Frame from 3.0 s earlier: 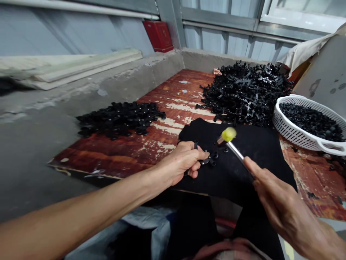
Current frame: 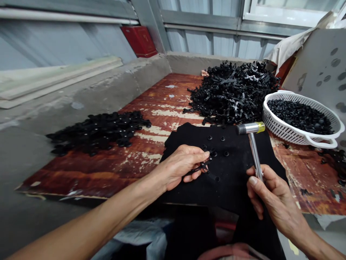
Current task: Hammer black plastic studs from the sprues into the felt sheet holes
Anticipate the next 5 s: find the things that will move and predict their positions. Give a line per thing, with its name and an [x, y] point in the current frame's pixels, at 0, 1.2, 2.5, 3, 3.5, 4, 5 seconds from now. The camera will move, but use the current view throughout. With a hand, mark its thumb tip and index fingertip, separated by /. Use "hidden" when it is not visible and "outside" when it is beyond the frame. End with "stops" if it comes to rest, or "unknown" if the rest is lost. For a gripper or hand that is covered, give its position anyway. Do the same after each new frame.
mallet with yellow tip: [258, 168] [235, 159] [231, 166] [216, 157] [216, 154] [248, 157] [255, 170]
black plastic cross-shaped piece: [204, 166] [204, 167] [196, 177] [183, 176] [190, 186] [193, 156] [194, 152]
left hand: [216, 154]/[204, 165] [211, 155]/[206, 165] [205, 172]/[200, 177] [203, 174]/[201, 176] [192, 169]/[198, 166] [196, 148]/[192, 157] [197, 143]/[193, 152]
right hand: [249, 176]/[245, 176] [252, 186]/[237, 156] [212, 179]/[219, 176] [200, 171]/[209, 165] [202, 166]/[210, 161] [237, 161]/[237, 163] [246, 173]/[245, 172]

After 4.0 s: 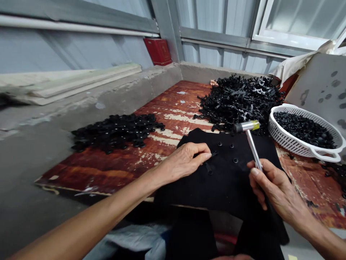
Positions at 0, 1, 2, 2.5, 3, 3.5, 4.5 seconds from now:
mallet with yellow tip: [258, 165] [264, 177] [248, 173] [242, 149] [235, 157] [242, 160] [268, 168]
black plastic cross-shaped piece: [206, 160] [206, 157] [207, 158] [206, 158] [206, 159] [210, 159] [213, 185]
left hand: [209, 153]/[205, 162] [209, 149]/[205, 157] [208, 150]/[207, 157] [207, 150]/[206, 157] [208, 151]/[206, 158] [209, 151]/[210, 149] [230, 156]/[224, 166]
right hand: [249, 167]/[247, 169] [257, 180]/[253, 179] [250, 183]/[244, 158] [249, 173]/[241, 146] [248, 177]/[234, 153] [248, 175]/[236, 156] [269, 172]/[265, 155]

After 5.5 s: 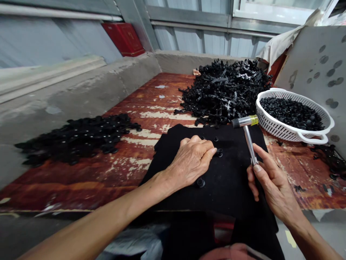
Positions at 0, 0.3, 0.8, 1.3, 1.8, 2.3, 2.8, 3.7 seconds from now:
mallet with yellow tip: [254, 160] [254, 159] [247, 166] [247, 159] [251, 158] [252, 163] [257, 169] [232, 172]
black plastic cross-shaped piece: [201, 179] [201, 179] [201, 179] [202, 179] [204, 179] [204, 181] [204, 180] [187, 189]
left hand: [214, 149]/[210, 159] [214, 149]/[209, 159] [213, 149]/[210, 158] [213, 149]/[210, 158] [214, 149]/[210, 160] [212, 150]/[209, 161] [212, 149]/[208, 162] [195, 156]/[192, 166]
right hand: [254, 165]/[251, 146] [255, 164]/[252, 146] [252, 183]/[242, 156] [262, 187]/[249, 157] [263, 187]/[248, 155] [264, 185]/[248, 157] [259, 180]/[248, 158] [235, 190]/[224, 159]

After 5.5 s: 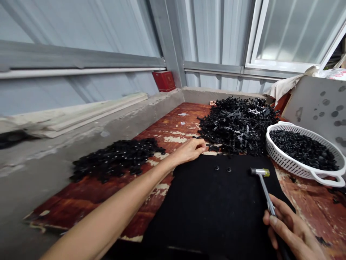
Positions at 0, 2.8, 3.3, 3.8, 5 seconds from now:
black plastic cross-shaped piece: hidden [197, 183] [209, 187] stops
left hand: [204, 149]/[203, 153] [181, 185]/[185, 188] [213, 166]/[215, 171] [230, 149]/[232, 153] [262, 170]/[257, 177]

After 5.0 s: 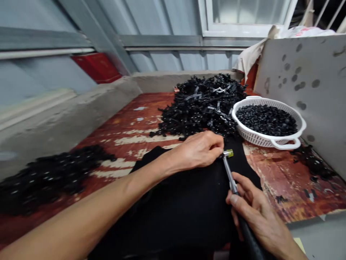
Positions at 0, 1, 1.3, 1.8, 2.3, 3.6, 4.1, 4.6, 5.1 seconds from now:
mallet with yellow tip: [234, 188] [236, 189] [238, 187] [244, 188] [253, 190] [234, 208] stops
black plastic cross-shaped piece: [163, 185] [163, 185] [163, 185] [161, 183] [125, 168] [164, 203] stops
left hand: [222, 152]/[219, 160] [188, 183]/[191, 183] [161, 183]/[167, 173] [152, 190]/[162, 180] [129, 170]/[129, 174] [167, 197]/[167, 208] [169, 198]/[167, 210] stops
right hand: [229, 191]/[229, 174] [231, 192]/[234, 173] [232, 191]/[236, 172] [237, 192]/[241, 172] [247, 196]/[251, 172] [233, 218]/[228, 196] stops

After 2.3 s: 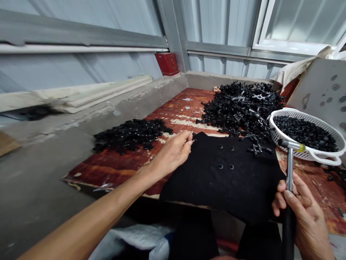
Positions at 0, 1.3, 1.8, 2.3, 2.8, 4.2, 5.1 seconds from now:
mallet with yellow tip: [289, 185] [269, 195] [268, 196] [268, 196] [268, 196] [250, 178] [244, 174]
black plastic cross-shaped piece: [193, 139] [215, 173] stops
left hand: [193, 142]/[192, 145] [217, 169]/[214, 178] [217, 170]/[213, 180] [217, 170]/[213, 180] [218, 171]/[212, 181] [216, 170]/[209, 181] [217, 170]/[208, 179]
right hand: [285, 187]/[287, 171] [269, 201]/[261, 186] [268, 201]/[261, 187] [269, 202]/[261, 187] [268, 202]/[260, 187] [259, 197]/[246, 167] [255, 197]/[241, 168]

